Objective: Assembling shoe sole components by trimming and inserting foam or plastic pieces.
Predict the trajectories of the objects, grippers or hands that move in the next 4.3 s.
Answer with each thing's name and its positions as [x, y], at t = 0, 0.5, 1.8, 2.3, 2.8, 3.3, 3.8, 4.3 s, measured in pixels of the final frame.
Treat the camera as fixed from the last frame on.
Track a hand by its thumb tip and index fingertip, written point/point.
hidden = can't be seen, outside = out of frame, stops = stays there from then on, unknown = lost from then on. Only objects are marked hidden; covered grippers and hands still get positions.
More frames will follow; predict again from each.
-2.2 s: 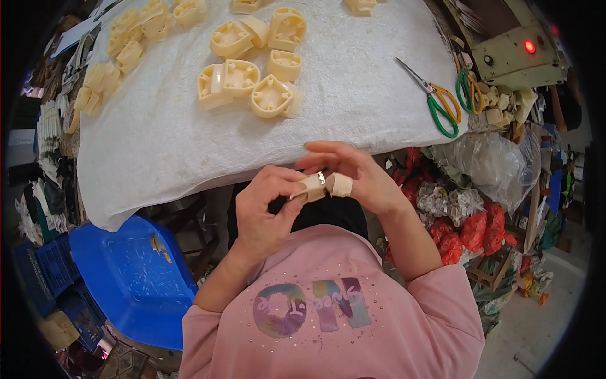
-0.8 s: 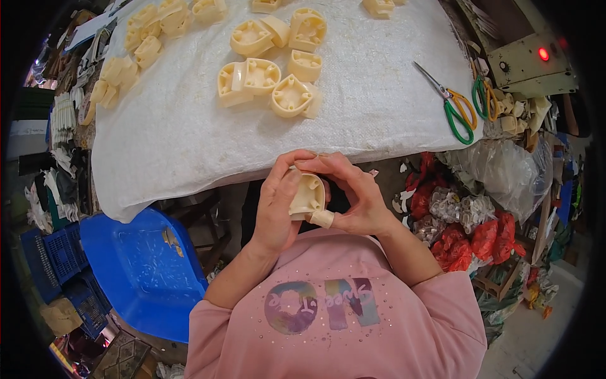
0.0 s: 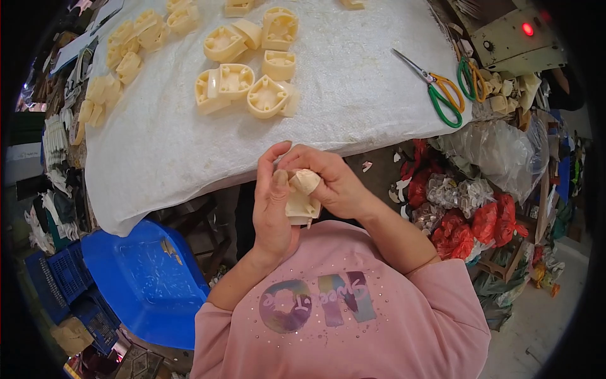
cream plastic heel with gold trim: [301, 203] [288, 183] [285, 171] [286, 174] [298, 186] [282, 168] [279, 165] [285, 177]
left hand: [279, 168]/[291, 144] [269, 163]/[276, 141] [294, 189]/[275, 142] [288, 185]/[276, 145] [294, 185]/[288, 157] [232, 157]/[275, 132] [232, 154]/[270, 130] [256, 157]/[283, 146]
right hand: [291, 181]/[283, 176] [302, 184]/[283, 149] [295, 185]/[281, 140] [300, 182]/[287, 149] [308, 166]/[295, 163] [329, 145]/[296, 136] [312, 171]/[298, 139] [313, 193]/[299, 173]

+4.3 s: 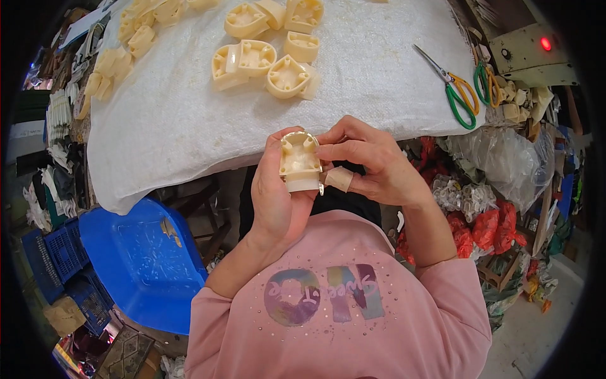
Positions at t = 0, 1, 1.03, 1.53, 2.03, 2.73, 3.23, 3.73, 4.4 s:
cream plastic heel with gold trim: [300, 160] [292, 150] [293, 150] [309, 149] [317, 169] [317, 152] [315, 144] [305, 143] [351, 157]
left hand: [271, 137]/[299, 129] [248, 132]/[290, 119] [245, 133]/[291, 117] [323, 176]/[294, 124] [312, 180]/[316, 138] [320, 162]/[310, 129] [317, 160]/[311, 130] [319, 161]/[303, 128] [336, 174]/[332, 142]
right hand: [327, 179]/[315, 156] [335, 135]/[325, 117] [334, 135]/[325, 115] [331, 145]/[316, 123] [324, 146]/[323, 140] [342, 130]/[316, 122] [319, 147]/[318, 109] [335, 139]/[323, 107] [346, 122]/[324, 137]

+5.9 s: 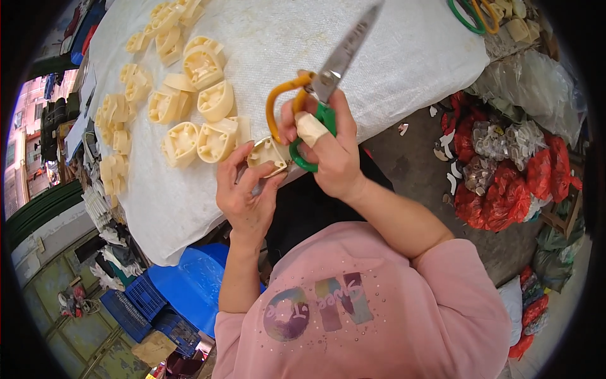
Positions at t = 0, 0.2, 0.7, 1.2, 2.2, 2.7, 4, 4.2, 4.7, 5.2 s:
cream plastic heel with gold trim: [267, 157] [270, 155] [268, 155] [267, 153] [186, 244] [226, 259] hidden hidden hidden hidden
scissors with green and yellow handles: [322, 90] [325, 80] [311, 82] [326, 100] [400, 18] [392, 20] [389, 37] stops
left hand: [278, 175]/[269, 167] [279, 173]/[269, 165] [279, 172]/[267, 166] [277, 171]/[267, 165] [201, 245]/[190, 251] [222, 266]/[214, 268] [275, 173]/[272, 169] [252, 189]/[245, 188] [254, 228]/[248, 232] [242, 210]/[238, 217]
right hand: [314, 113]/[308, 86] [318, 102]/[309, 83] [288, 112]/[286, 94] [315, 133]/[310, 114] [403, 37]/[406, 2] [376, 46]/[367, 20] unknown

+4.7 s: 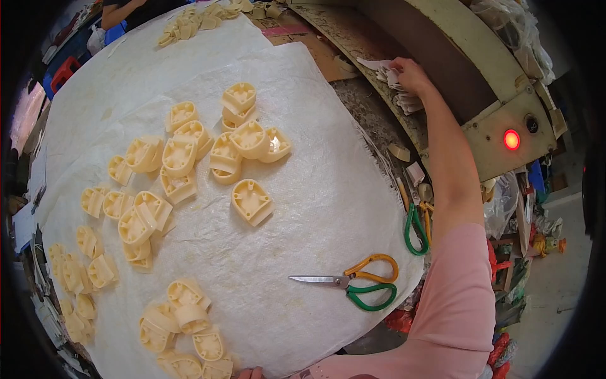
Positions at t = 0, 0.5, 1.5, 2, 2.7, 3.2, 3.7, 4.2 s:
stack of white strips: hidden hidden hidden hidden [387, 64] [410, 54] [320, 348] outside
left hand: outside outside outside outside outside [253, 371]/[257, 367] [248, 369]/[254, 367] outside
right hand: [397, 75]/[388, 62] [402, 74]/[385, 61] [404, 60]/[400, 58] [390, 68]/[379, 61] [396, 61]/[391, 56] [431, 62]/[432, 49] [343, 333]/[319, 333] outside

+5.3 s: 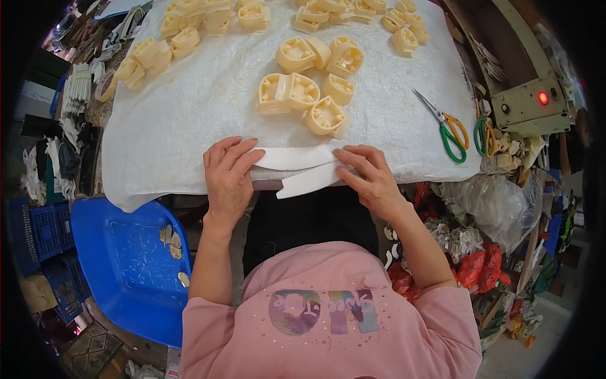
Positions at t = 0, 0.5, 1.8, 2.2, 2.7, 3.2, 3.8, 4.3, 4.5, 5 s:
stack of white strips: [295, 163] [280, 155] [278, 156] [300, 158] [298, 149] stops
single white strip with gold face: hidden hidden hidden [400, 122] [286, 167] [299, 95] [299, 103] [355, 125] [353, 113] [334, 101]
cream plastic heel block: [327, 117] [327, 117] [327, 117] [327, 117] [327, 117] [320, 119] [362, 122] [390, 113] [395, 113] [413, 128]
left hand: [244, 162]/[257, 153] [240, 169]/[248, 157] [280, 178]/[288, 173] [285, 179]/[288, 170] [305, 172]/[317, 165] [296, 97]/[305, 72] [306, 102]/[316, 89] [355, 122]/[359, 107] [352, 115]/[359, 103] [334, 99]/[338, 97]
right hand: [349, 183]/[342, 170] [325, 172]/[317, 158] [321, 161]/[318, 152] [400, 150]/[410, 144] [324, 185]/[331, 177] [322, 129]/[326, 98] [362, 144]/[356, 112] [374, 120]/[376, 99] [395, 117]/[395, 94] [418, 142]/[402, 124]

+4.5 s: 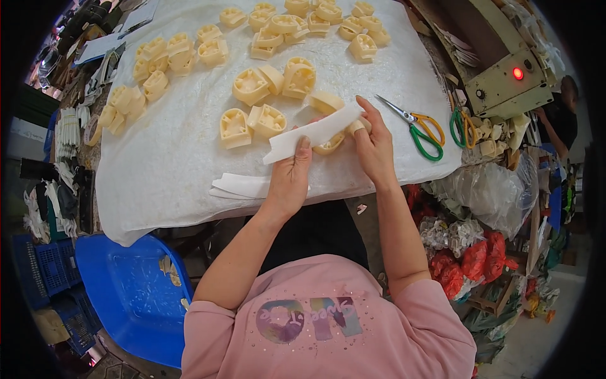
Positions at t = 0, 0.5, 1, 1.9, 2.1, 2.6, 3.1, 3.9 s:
single white strip with gold face: [312, 133] [289, 125] [273, 133] [259, 199] [259, 201] [264, 201] [275, 198] [296, 204]
cream plastic heel block: [358, 123] [380, 135] [384, 145] [308, 214] [309, 215] [310, 208] [314, 204] [314, 203]
left hand: [305, 138]/[316, 122] [285, 125]/[295, 119] [269, 131]/[289, 127] [267, 200]/[290, 175] [269, 202]/[291, 175] [271, 203]/[291, 175] [269, 200]/[285, 174] [288, 209]/[294, 198]
right hand: [358, 128]/[355, 104] [386, 148]/[368, 133] [394, 153]/[397, 132] [323, 208]/[321, 201] [323, 208]/[321, 202] [322, 206]/[322, 196] [322, 205]/[329, 194] [329, 223]/[315, 213]

